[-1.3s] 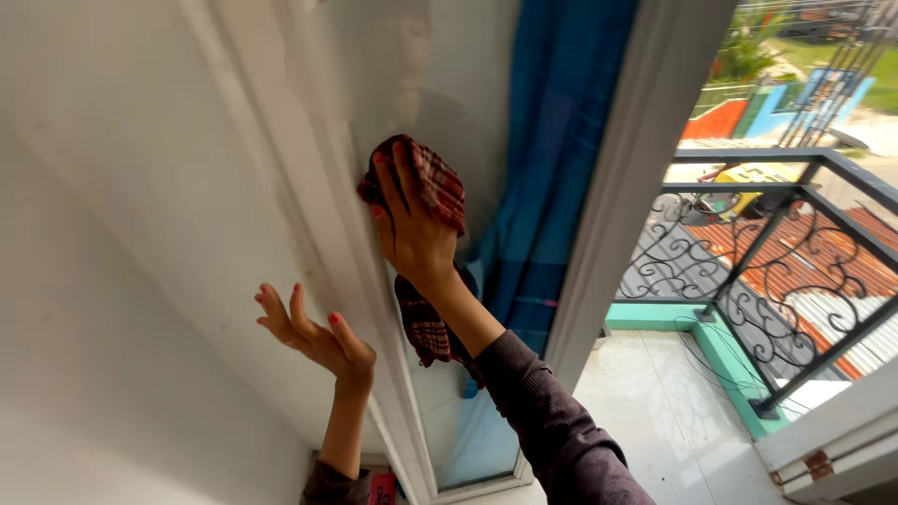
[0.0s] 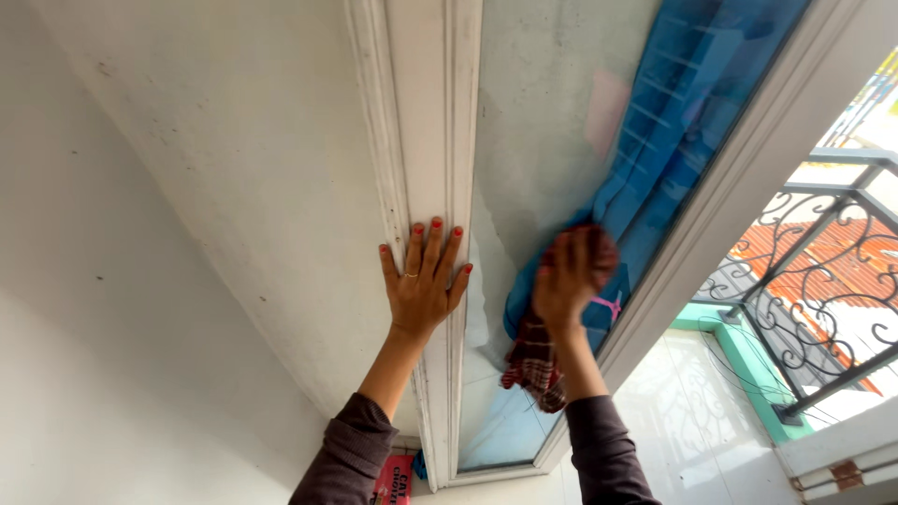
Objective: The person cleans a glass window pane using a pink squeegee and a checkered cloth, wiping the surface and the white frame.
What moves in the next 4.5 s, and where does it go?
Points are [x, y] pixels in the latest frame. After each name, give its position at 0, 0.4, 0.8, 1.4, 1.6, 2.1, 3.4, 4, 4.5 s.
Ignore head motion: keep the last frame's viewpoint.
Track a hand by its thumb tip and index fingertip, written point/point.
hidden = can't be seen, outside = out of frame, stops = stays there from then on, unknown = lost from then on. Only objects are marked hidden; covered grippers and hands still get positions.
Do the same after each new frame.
red checkered cloth: [561, 295] [571, 314] [516, 353] [519, 352] [480, 357] [623, 294] [575, 373] [680, 207] [554, 345]
left hand: [467, 262]/[457, 227] [466, 263]/[457, 226] [467, 263]/[457, 228] [464, 259]/[449, 224] [470, 262]/[451, 225] [468, 263]/[450, 229] [596, 240]/[601, 204] [596, 246]/[607, 215] [484, 297]/[474, 266]
right hand: [547, 261]/[564, 233] [547, 293]/[568, 267] [498, 332]/[509, 323] [507, 319]/[528, 295] [459, 343]/[465, 320] [606, 261]/[632, 228] [559, 350]/[570, 333] [650, 166]/[674, 114] [525, 334]/[516, 314]

